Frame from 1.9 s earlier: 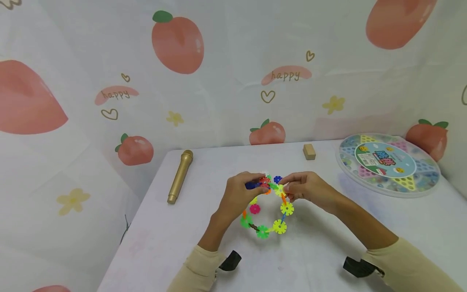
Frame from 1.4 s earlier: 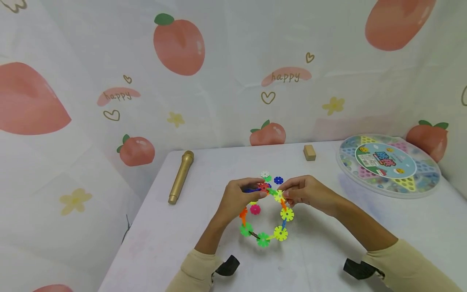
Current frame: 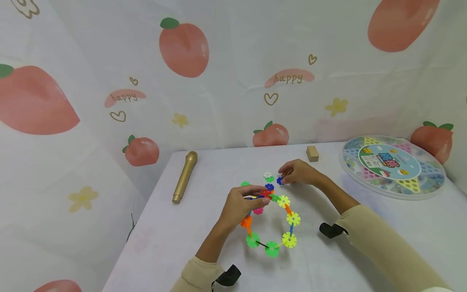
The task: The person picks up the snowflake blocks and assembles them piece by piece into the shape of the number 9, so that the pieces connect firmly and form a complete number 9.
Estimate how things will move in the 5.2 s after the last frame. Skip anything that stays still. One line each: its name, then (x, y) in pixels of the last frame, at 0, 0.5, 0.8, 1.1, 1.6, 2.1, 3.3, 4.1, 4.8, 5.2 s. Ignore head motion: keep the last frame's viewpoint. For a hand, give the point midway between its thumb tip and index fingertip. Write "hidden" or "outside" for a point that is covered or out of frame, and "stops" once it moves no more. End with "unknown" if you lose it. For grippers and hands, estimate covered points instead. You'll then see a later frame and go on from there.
dark blue snowflake block: (280, 180) (281, 180) (282, 180) (281, 181) (281, 183) (278, 188) (279, 190) (279, 190) (277, 187) (273, 188)
right hand: (279, 178) (279, 181) (280, 181) (281, 182) (281, 185) (281, 192) (281, 194) (282, 193) (279, 189) (275, 189)

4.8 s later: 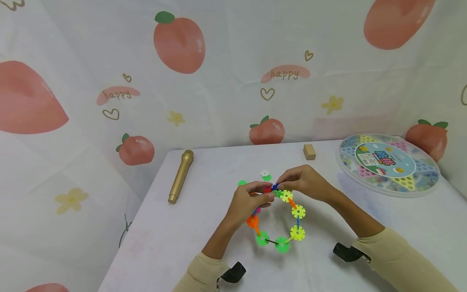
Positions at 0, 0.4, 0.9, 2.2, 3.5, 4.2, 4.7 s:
multicolored snowflake block ring assembly: (277, 219) (272, 220) (266, 224) stops
dark blue snowflake block: (275, 187) (271, 188) (268, 192) stops
white snowflake block: (265, 174) (265, 174) (265, 174) (264, 173) (274, 183) (278, 187) (278, 189)
right hand: (277, 188) (273, 189) (274, 179) (261, 173) (272, 182) (276, 186) (277, 188)

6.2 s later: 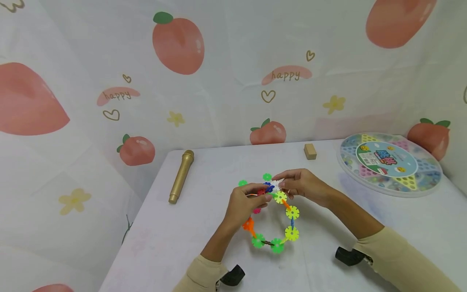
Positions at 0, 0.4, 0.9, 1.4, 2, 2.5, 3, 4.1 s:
multicolored snowflake block ring assembly: (271, 221) (275, 219) (272, 224) (272, 226) (264, 225) stops
dark blue snowflake block: (270, 189) (269, 188) (266, 193) (263, 196) (255, 196) stops
white snowflake block: (277, 185) (275, 184) (271, 187) (268, 189) (259, 188) (258, 191) stops
left hand: (270, 193) (270, 189) (265, 186) (264, 186) (254, 186) stops
right hand: (276, 183) (276, 182) (272, 184) (268, 186) (268, 180) (264, 181) (263, 185) (268, 188)

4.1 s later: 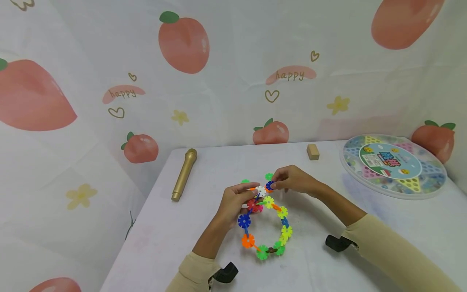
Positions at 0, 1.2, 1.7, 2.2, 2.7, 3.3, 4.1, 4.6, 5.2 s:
multicolored snowflake block ring assembly: (266, 227) (271, 230) (271, 230) (274, 231) (279, 230) (276, 228) (268, 229) stops
white snowflake block: (261, 191) (268, 193) (268, 193) (269, 193) (270, 195) hidden hidden hidden hidden
left hand: (257, 188) (264, 190) (263, 190) (265, 190) (268, 188) (268, 189) (261, 189) stops

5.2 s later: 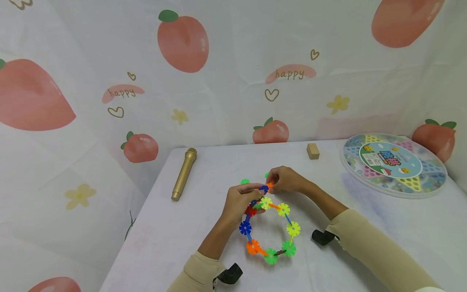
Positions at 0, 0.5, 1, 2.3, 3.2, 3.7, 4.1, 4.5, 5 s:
right hand: (267, 189) (271, 187) (273, 185) (274, 187) (274, 186) (275, 183) (274, 181) (272, 181) (269, 183)

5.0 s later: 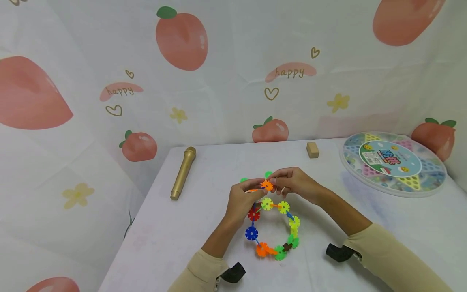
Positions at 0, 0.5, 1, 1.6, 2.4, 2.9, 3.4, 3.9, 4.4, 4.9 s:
green snowflake block: (269, 174) (269, 174) (269, 174) (268, 174) (272, 176) (272, 179) (274, 184) stops
right hand: (269, 182) (269, 176) (268, 172) (265, 175) (269, 177) (271, 180) (273, 184) (275, 186) stops

